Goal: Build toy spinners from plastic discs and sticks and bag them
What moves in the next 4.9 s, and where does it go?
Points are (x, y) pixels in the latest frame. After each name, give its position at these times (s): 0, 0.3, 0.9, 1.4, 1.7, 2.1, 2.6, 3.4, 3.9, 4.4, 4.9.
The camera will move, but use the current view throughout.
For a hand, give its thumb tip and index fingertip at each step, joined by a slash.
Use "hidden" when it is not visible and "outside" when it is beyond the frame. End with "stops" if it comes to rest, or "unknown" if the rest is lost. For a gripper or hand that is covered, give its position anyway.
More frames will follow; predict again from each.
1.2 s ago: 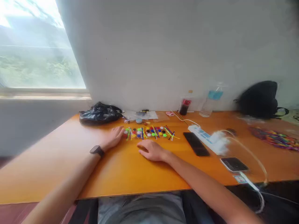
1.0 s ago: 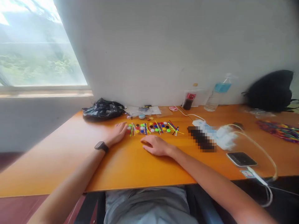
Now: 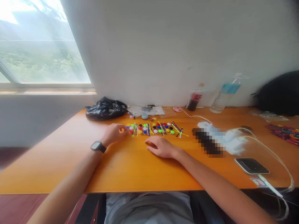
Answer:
black plastic disc: (126, 130) (126, 129) (148, 146) (149, 145) stops
black plastic stick: hidden hidden hidden hidden hidden hidden hidden hidden (135, 125) (151, 139) (151, 139)
left hand: (127, 131)/(126, 132) (128, 129)/(127, 129) (146, 137)/(145, 138) (131, 124)/(132, 125) (134, 128)/(134, 130) (136, 127)/(135, 129) (135, 129)/(133, 131) (136, 128)/(134, 129) (138, 126)/(137, 128) (152, 141)/(149, 144) (151, 140)/(151, 142)
right hand: (149, 147)/(146, 145) (151, 146)/(149, 146) (151, 149)/(148, 144) (150, 147)/(147, 147) (150, 147)/(148, 147) (151, 147)/(148, 148) (151, 148)/(149, 148) (152, 148)/(150, 148) (152, 149)/(149, 146) (154, 143)/(149, 140) (155, 140)/(152, 139)

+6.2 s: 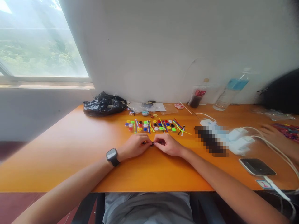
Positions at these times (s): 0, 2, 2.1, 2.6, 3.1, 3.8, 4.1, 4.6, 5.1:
left hand: (151, 143)/(150, 147) (154, 172)/(164, 152) (158, 150)/(162, 137) (152, 149)/(152, 145) (151, 147)/(151, 135) (153, 153)/(153, 132) (154, 155)/(157, 141) (151, 148)/(152, 149) (145, 141)/(145, 143)
right hand: (155, 144)/(156, 146) (154, 144)/(155, 146) (155, 144)/(154, 145) (158, 133)/(159, 139) (159, 129)/(162, 141) (160, 128)/(166, 142) (157, 133)/(160, 139) (154, 144)/(155, 140) (152, 148)/(148, 148)

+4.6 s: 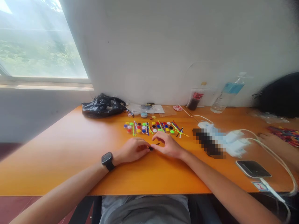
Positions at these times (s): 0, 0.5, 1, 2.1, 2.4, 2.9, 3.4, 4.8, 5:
black plastic disc: (151, 148) (149, 148) (142, 151) hidden hidden (137, 150) stops
black plastic stick: (152, 146) (148, 149) (141, 151) (137, 151) stops
blue plastic disc: (127, 123) (127, 123) (127, 124) (147, 147) (148, 150) stops
left hand: (149, 150)/(151, 151) (143, 143)/(144, 145) (125, 127)/(126, 126) (149, 149)/(147, 148) (147, 144)/(147, 147) (133, 129)/(137, 127) (134, 130)/(136, 131) stops
right hand: (152, 146)/(153, 142) (150, 150)/(146, 149) (146, 160)/(138, 151) (147, 152)/(145, 145) (150, 155)/(145, 144) (149, 157)/(148, 152) stops

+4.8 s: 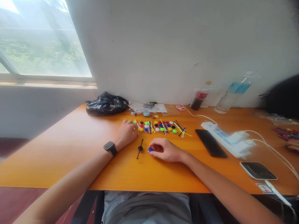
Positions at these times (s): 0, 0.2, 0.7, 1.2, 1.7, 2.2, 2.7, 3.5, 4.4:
blue plastic disc: (150, 150) (150, 150) (151, 150) (151, 150) (151, 151) (151, 151) (151, 146) (153, 144) (153, 144)
blue plastic stick: hidden hidden hidden (137, 123) (139, 127) (154, 144) (158, 136) (153, 141) (153, 142)
left hand: (137, 129)/(137, 132) (136, 129)/(137, 130) (136, 126)/(136, 131) (136, 128)/(137, 131) (139, 127)/(140, 128) (154, 144)/(154, 144) (152, 150)/(153, 149) (151, 142)/(153, 142) (153, 144)/(152, 146)
right hand: (151, 154)/(150, 151) (152, 153)/(150, 151) (152, 154)/(150, 151) (152, 154)/(150, 151) (151, 148)/(150, 144) (153, 138)/(154, 142) (159, 133)/(157, 137) (154, 142)/(154, 142) (154, 142)/(154, 143)

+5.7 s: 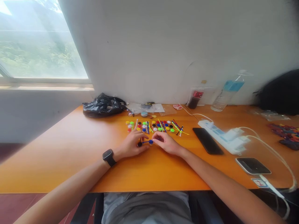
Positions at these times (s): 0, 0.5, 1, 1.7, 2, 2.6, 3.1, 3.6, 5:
black plastic disc: (140, 144) (140, 144) (137, 143) hidden hidden (141, 143) (141, 145) (125, 141) hidden
black plastic stick: (137, 146) (137, 146) (139, 141) (139, 139) (140, 140) (143, 142) (143, 144) (127, 141) (117, 139)
blue plastic disc: (151, 142) (151, 142) (151, 142) (150, 142) (147, 145) (145, 145) (145, 147) (127, 144) (119, 141)
blue plastic stick: (150, 141) (151, 141) (151, 141) (149, 143) (147, 146) (145, 145) (146, 145) (129, 144) (120, 139)
left hand: (149, 146)/(149, 142) (147, 145)/(150, 140) (138, 143)/(146, 134) (141, 141)/(145, 136) (146, 140)/(145, 143) (144, 147)/(146, 146) (147, 151)/(148, 149) (129, 147)/(129, 145) (128, 125)/(126, 128)
right hand: (152, 140)/(153, 142) (155, 133)/(156, 139) (158, 128)/(167, 141) (151, 143)/(150, 142) (150, 145)/(146, 143) (151, 144)/(151, 144) (152, 140)/(152, 141) (153, 142)/(152, 143) (152, 144)/(152, 145)

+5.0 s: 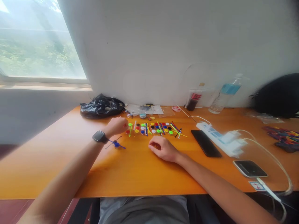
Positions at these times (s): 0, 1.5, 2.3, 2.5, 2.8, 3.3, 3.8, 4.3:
white plastic disc: (128, 128) (128, 128) (128, 128) (128, 128) (128, 128) (128, 128) (128, 128) (148, 155)
white plastic stick: (135, 126) (135, 126) (135, 125) (139, 123) (151, 137) (151, 140) (149, 146) (149, 152)
left hand: (126, 126)/(124, 130) (134, 123)/(134, 124) (134, 121)/(132, 123) (136, 120)/(136, 123) (148, 135)/(148, 138) (149, 143)/(151, 139) (147, 148)/(148, 149) (147, 154)/(149, 155)
right hand: (151, 147)/(151, 148) (154, 141)/(154, 143) (153, 143)/(154, 145) (153, 143)/(153, 144) (151, 138)/(149, 138) (151, 143)/(148, 143) (150, 146)/(150, 145) (150, 151)/(150, 150)

